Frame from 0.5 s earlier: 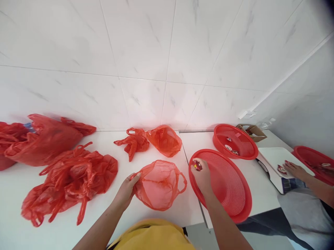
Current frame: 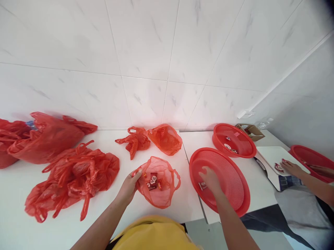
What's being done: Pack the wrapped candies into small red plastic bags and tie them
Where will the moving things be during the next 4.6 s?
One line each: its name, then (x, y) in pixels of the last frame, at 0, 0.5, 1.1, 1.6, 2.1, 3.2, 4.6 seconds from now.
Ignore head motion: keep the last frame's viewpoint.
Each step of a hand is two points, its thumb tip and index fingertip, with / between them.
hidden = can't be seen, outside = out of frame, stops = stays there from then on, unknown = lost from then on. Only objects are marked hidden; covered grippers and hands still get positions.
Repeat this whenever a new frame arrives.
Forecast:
small red plastic bag: (157, 182) (155, 181) (154, 183) (157, 179) (159, 176) (156, 192) (151, 200)
handful of wrapped candies: (154, 182) (149, 185) (146, 186) hidden hidden (147, 197) hidden
left hand: (143, 170)/(147, 170) (139, 173)/(135, 176) (134, 176)/(131, 176) unknown

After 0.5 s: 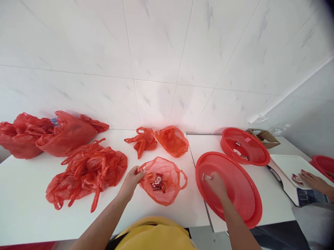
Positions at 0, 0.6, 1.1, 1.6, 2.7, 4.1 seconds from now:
small red plastic bag: (162, 181) (161, 182) (163, 179) (166, 177) (163, 191) (158, 199)
handful of wrapped candies: (157, 183) (154, 184) hidden hidden (156, 194) hidden

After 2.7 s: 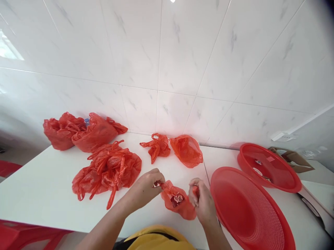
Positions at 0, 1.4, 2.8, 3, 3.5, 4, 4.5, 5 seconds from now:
small red plastic bag: (177, 200) (169, 208) (137, 175) (114, 154) (111, 160) stops
left hand: (159, 188)/(162, 190) (166, 192)/(168, 193) (115, 178)/(122, 174) (100, 163)/(97, 157) (148, 228)/(154, 203) (155, 220)/(159, 206) (156, 214)/(160, 201) (159, 166)/(157, 157)
right hand: (200, 181)/(190, 185) (173, 191)/(168, 184) (182, 206)/(183, 211) (182, 206)/(182, 210) (183, 203)/(184, 208) (186, 197)/(186, 207) unknown

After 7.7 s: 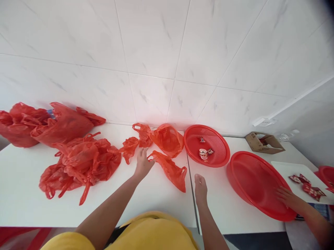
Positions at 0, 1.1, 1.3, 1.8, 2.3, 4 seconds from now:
small red plastic bag: (171, 170) (176, 177) (182, 156) (162, 182) (164, 177) (157, 174)
round red plastic basket: (207, 146) (207, 146) (207, 146) (207, 146) (210, 145) (218, 176)
left hand: (153, 158)/(148, 147) (158, 160)/(152, 163) (146, 157)/(142, 159) (147, 185)/(141, 195) (150, 169)/(142, 175) (151, 171)/(146, 175)
right hand: (195, 175)/(195, 175) (203, 174)/(202, 176) (228, 174)/(227, 168) (191, 184)/(194, 192) (202, 167)/(202, 158) unknown

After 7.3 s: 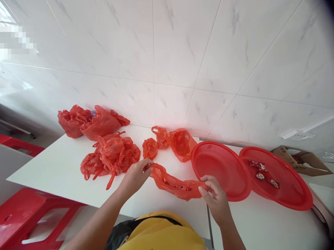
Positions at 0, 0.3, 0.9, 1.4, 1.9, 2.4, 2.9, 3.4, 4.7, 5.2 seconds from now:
small red plastic bag: (177, 186) (176, 195) (165, 201) (173, 199) (172, 197) (171, 197) (172, 193) (167, 189) (117, 136) (109, 142)
left hand: (152, 168)/(155, 167) (149, 173)/(152, 176) (162, 186)/(171, 186) (171, 198)/(177, 193) (169, 186)/(170, 191) (165, 189)/(168, 191) (165, 188)/(167, 190) (146, 185)/(148, 188) (110, 146)/(105, 133) (123, 150)/(119, 145)
right hand: (200, 185)/(201, 190) (199, 184)/(196, 186) (178, 182)/(174, 177) (176, 177)/(176, 191) (177, 178)/(171, 189) (175, 190)/(174, 182) (182, 181)/(181, 179) (193, 191)/(197, 190) unknown

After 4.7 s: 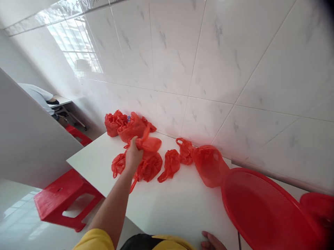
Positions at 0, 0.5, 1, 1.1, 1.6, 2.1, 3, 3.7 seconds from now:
small red plastic bag: (148, 144) (139, 147) (140, 151) stops
small red plastic bag: (171, 163) (171, 163) (175, 169) (175, 170) (194, 200) (195, 190) (196, 199) (195, 211)
left hand: (140, 151)/(138, 139) (149, 157)/(146, 150) unknown

